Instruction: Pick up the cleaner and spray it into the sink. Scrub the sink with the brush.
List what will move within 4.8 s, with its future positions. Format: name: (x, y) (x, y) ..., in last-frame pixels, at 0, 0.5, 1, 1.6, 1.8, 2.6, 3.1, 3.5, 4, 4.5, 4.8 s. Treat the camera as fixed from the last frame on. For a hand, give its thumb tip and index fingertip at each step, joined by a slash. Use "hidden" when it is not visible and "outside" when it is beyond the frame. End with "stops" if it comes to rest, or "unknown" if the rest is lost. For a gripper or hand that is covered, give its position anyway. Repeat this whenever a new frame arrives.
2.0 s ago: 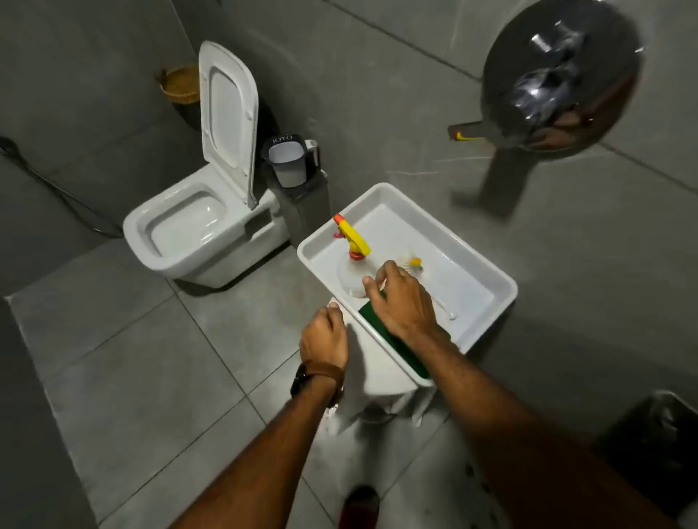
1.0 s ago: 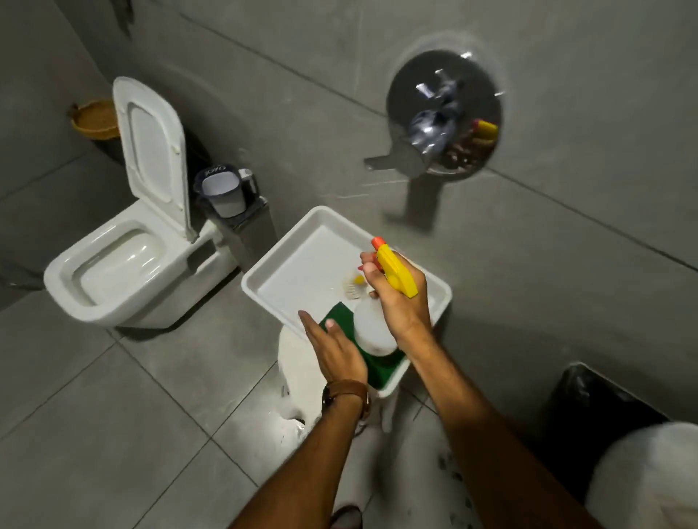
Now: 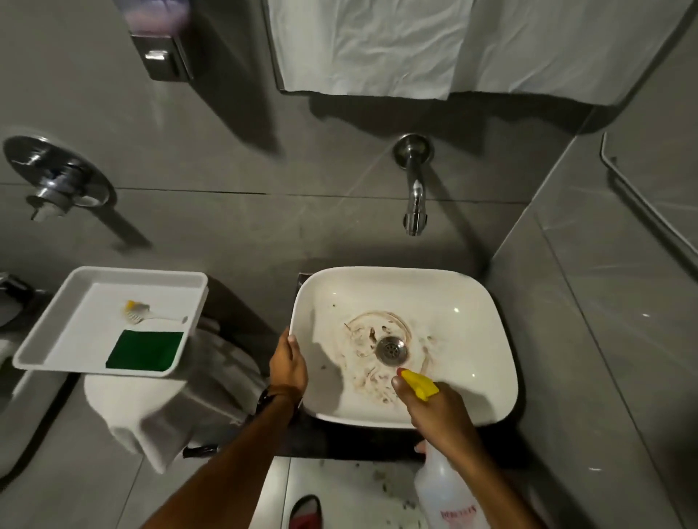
white spray bottle with yellow trigger head: (438, 464) (403, 464) (489, 496) (451, 449) (434, 448) (497, 503) (481, 487) (355, 443) (148, 339) (90, 337) (96, 336)
left hand: (291, 336)/(291, 329) (292, 334)/(292, 327) (290, 333)/(292, 328) (290, 335)/(291, 329) (290, 335)/(291, 329) (291, 336)/(290, 330) (291, 337)/(291, 330) (214, 339)/(212, 331) (58, 367)/(56, 366) (83, 361)/(53, 370) (85, 364)/(55, 372)
right hand: (397, 375)/(395, 387) (356, 377)/(367, 403) (439, 399)/(440, 404) (430, 354)/(433, 351) (416, 353)/(413, 354) (467, 392)/(471, 385) (463, 392)/(466, 381) (311, 373)/(308, 365) (95, 327)/(79, 318) (35, 327)/(33, 316) (106, 325)/(79, 312)

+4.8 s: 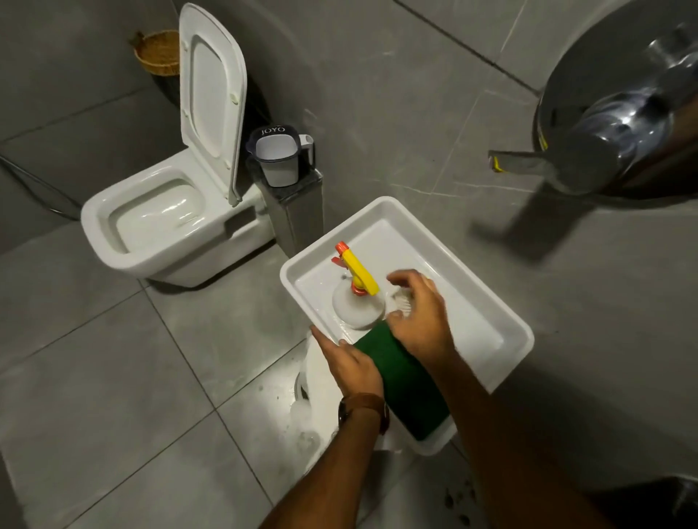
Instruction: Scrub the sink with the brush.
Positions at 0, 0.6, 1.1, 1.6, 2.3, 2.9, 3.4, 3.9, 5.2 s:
white scrub brush with yellow tip: (405, 301) (458, 339) outside outside outside outside outside outside outside
left hand: (343, 342)/(312, 324) (360, 359)/(332, 340) outside outside outside outside outside outside outside
right hand: (396, 319)/(386, 284) (479, 366)/(483, 365) outside unknown

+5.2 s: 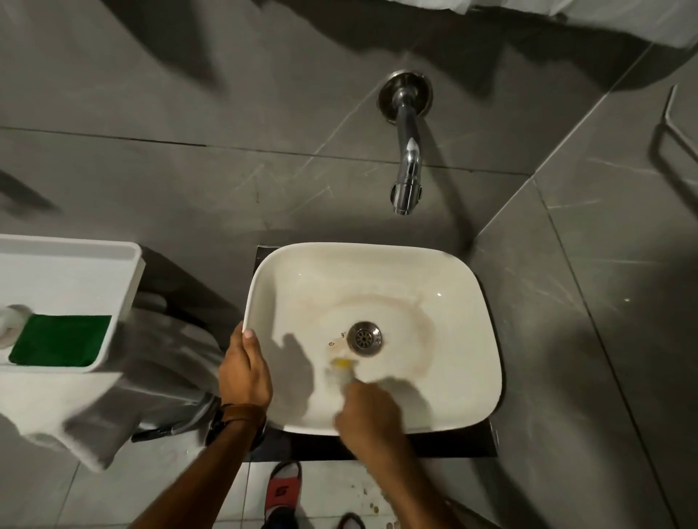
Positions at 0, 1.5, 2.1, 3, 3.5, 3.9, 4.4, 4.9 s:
white scrub brush with yellow tip: (345, 380) (283, 326) (294, 400) (423, 374) (421, 347) (393, 351) (432, 332) (377, 328)
left hand: (247, 330)/(248, 322) (249, 331)/(250, 321) (249, 330)/(248, 323) (247, 330)/(245, 323) (249, 331)/(244, 322) (248, 332)/(246, 324) (257, 326)/(251, 316) (390, 186)/(393, 176)
right hand: (353, 409)/(350, 401) (276, 351)/(281, 349) (304, 415)/(310, 430) (429, 378)/(424, 374) (418, 368)/(414, 366) (398, 378)/(394, 371) (431, 345)/(427, 346) (387, 347)/(388, 359)

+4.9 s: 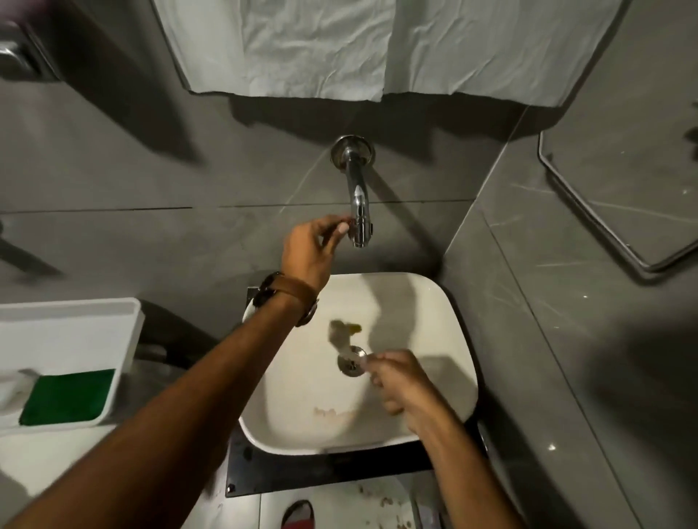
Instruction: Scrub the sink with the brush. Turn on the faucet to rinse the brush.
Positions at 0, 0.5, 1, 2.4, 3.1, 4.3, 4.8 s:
white scrub brush with yellow tip: (353, 347) (369, 302) (378, 288) (364, 299) (379, 289) (394, 423) (267, 379)
left hand: (346, 226)/(349, 217) (349, 228)/(352, 222) (374, 231)/(362, 229) (375, 232)/(364, 229) (374, 231)/(367, 228) (315, 283)/(308, 305) (163, 413)/(173, 404)
right hand: (365, 363)/(365, 374) (382, 313)/(375, 320) (391, 289)/(390, 308) (374, 299)/(370, 314) (398, 284)/(392, 290) (410, 416)/(407, 413) (285, 389)/(279, 379)

